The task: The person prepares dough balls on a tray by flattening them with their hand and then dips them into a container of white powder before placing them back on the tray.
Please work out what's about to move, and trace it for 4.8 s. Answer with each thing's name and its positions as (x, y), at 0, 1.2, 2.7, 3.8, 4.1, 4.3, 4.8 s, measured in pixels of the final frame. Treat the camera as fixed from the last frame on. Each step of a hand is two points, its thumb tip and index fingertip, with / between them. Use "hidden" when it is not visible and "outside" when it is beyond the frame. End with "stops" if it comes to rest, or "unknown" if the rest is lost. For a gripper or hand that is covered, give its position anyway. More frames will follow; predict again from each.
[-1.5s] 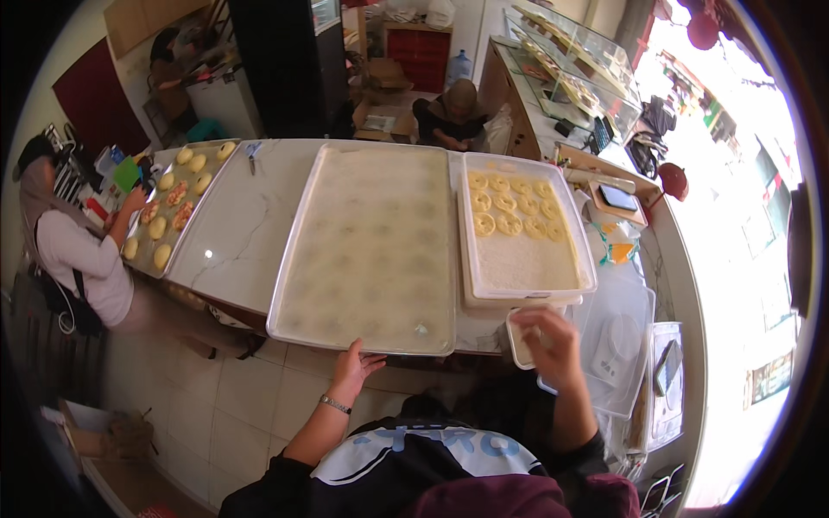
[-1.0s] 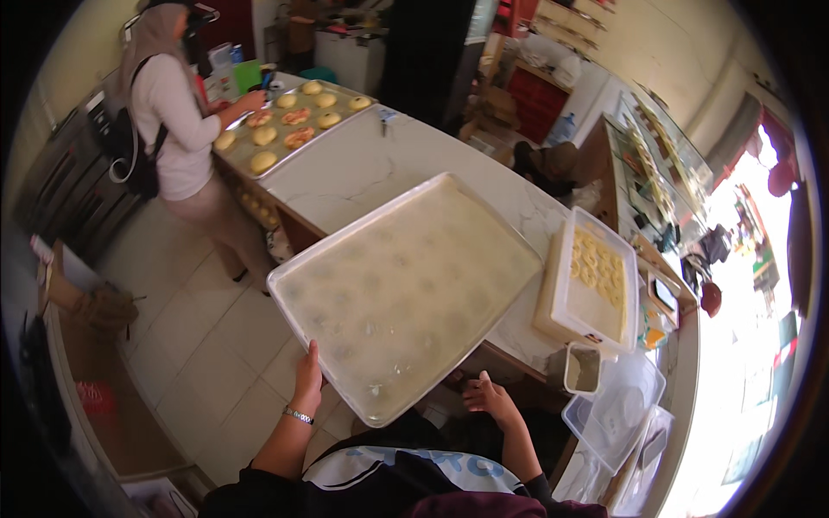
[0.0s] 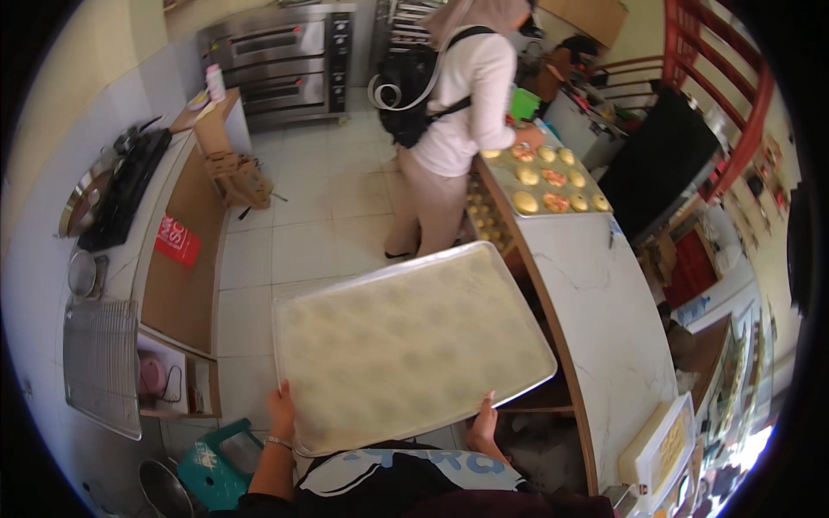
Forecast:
empty metal baking tray: (412, 346) (291, 194) (376, 213) (414, 206) (415, 199) (416, 198) hidden
left hand: (287, 381)/(294, 398) (226, 225)/(229, 238) (329, 231)/(335, 232) (417, 226)/(419, 223) (416, 218)/(422, 213) (395, 213)/(401, 210) (233, 253)/(232, 258)
right hand: (491, 393)/(480, 395) (357, 211)/(345, 225) (419, 253)/(410, 255) (390, 244)/(383, 247) (389, 241)/(382, 244) (386, 250)/(381, 253) (367, 231)/(365, 233)

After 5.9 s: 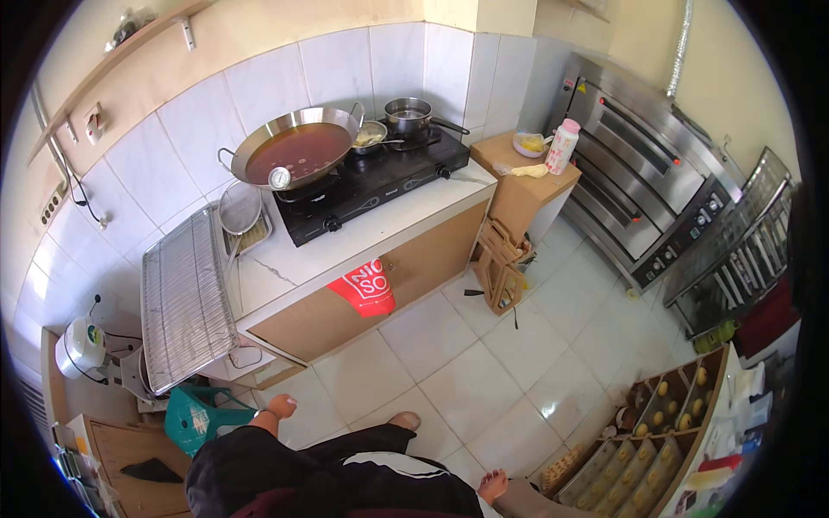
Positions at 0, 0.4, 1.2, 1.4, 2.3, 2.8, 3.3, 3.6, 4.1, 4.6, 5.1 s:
left hand: (292, 402)/(295, 404) (280, 449)/(275, 445) outside outside outside outside outside outside outside (595, 511)/(585, 510) (604, 498)/(599, 497)
right hand: (504, 470)/(502, 468) (451, 505)/(448, 501) outside outside outside outside outside outside outside outside outside

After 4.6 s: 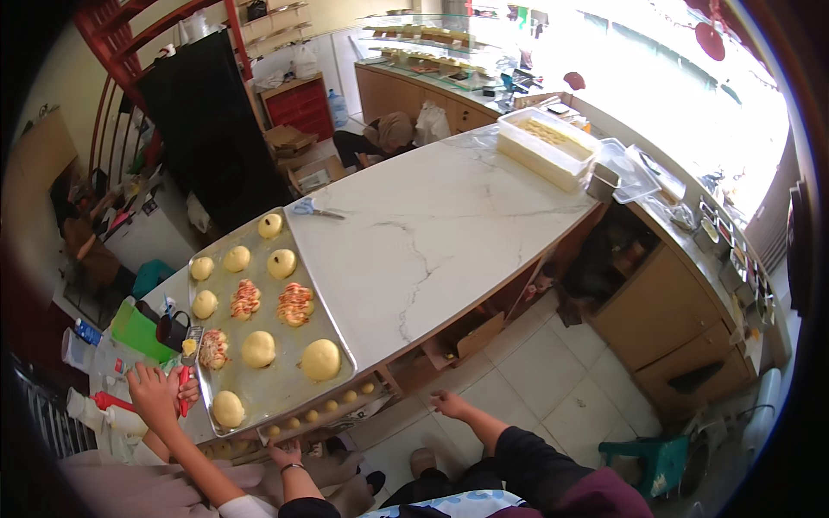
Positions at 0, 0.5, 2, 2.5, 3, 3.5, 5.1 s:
baking tray of small dough balls: (317, 412) (321, 413) (329, 441) (355, 464) (404, 511) (490, 484) (498, 268)
left hand: (265, 439)/(275, 436) (255, 445)/(261, 443) (267, 455)/(280, 465) outside outside outside (441, 365)/(445, 379)
right hand: (427, 400)/(431, 397) (383, 390)/(384, 390) (394, 401)/(399, 404) (445, 452)/(446, 458) (509, 497)/(506, 502) (580, 493)/(572, 496) (589, 289)/(584, 296)

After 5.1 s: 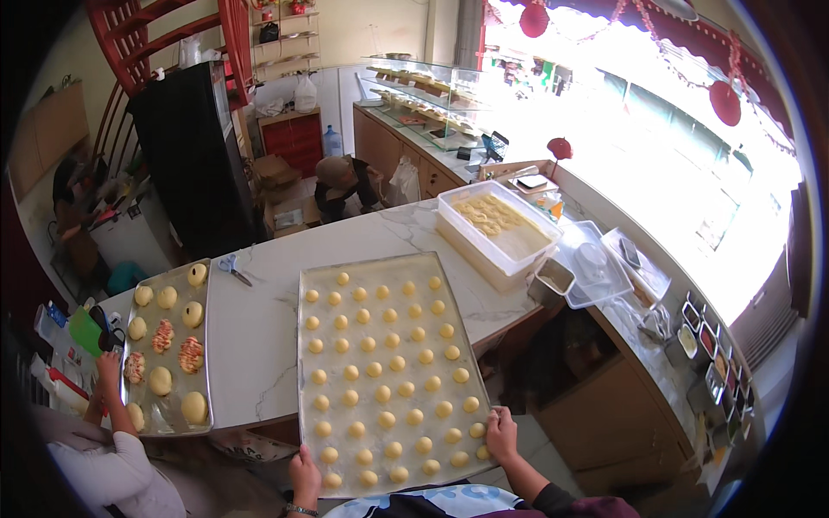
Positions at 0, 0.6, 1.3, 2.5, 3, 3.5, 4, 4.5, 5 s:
baking tray of small dough balls: (385, 370) (382, 313) (378, 305) (384, 306) (384, 307) (370, 300) stops
left hand: (303, 445)/(312, 457) (330, 401)/(321, 397) (323, 382)/(315, 376) (330, 371)/(319, 363) (326, 364)/(317, 356) (302, 349)/(296, 341) stops
right hand: (496, 410)/(491, 415) (533, 290)/(536, 277) (523, 301)/(522, 299) (474, 355)/(479, 328) (482, 352)/(477, 323) (469, 381)/(441, 355) (461, 377)/(430, 353) (435, 387)/(401, 362) (399, 393)/(363, 367)

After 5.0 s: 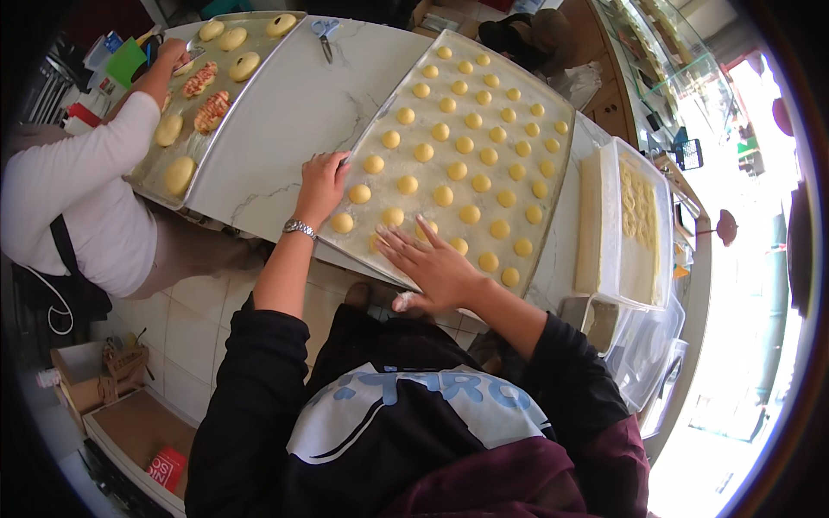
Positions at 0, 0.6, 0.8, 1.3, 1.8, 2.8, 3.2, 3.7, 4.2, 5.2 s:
left hand: (345, 167)/(345, 155) (348, 166)/(345, 164) (343, 167)/(341, 164) (346, 167)/(342, 165) (342, 166)/(338, 166) (339, 164)/(334, 164) (335, 164)/(331, 164) (336, 164)/(332, 164) (339, 164)/(334, 164) (342, 167)/(339, 166)
right hand: (393, 304)/(383, 243) (340, 271)/(335, 218) (341, 250)/(340, 196) (381, 218)/(395, 158) (412, 234)/(432, 175) (482, 264)/(519, 221) (501, 278)/(535, 241) (515, 248)/(547, 224) (469, 243)/(494, 211) (384, 213)/(402, 176)

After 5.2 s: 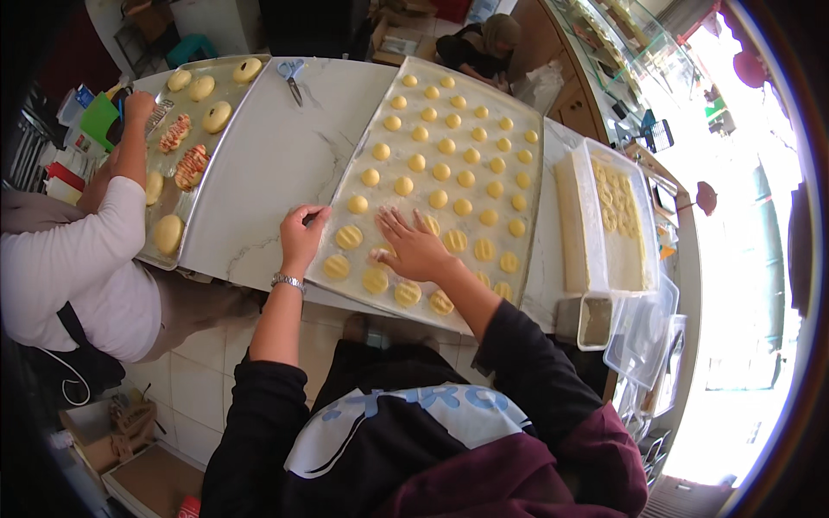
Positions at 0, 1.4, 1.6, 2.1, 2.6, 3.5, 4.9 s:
right hand: (375, 252)/(386, 213) (424, 212)/(453, 181) (435, 207)/(464, 174) (479, 213)/(511, 194) (498, 231)/(522, 217) (462, 185)/(486, 157) (360, 148)/(381, 115)

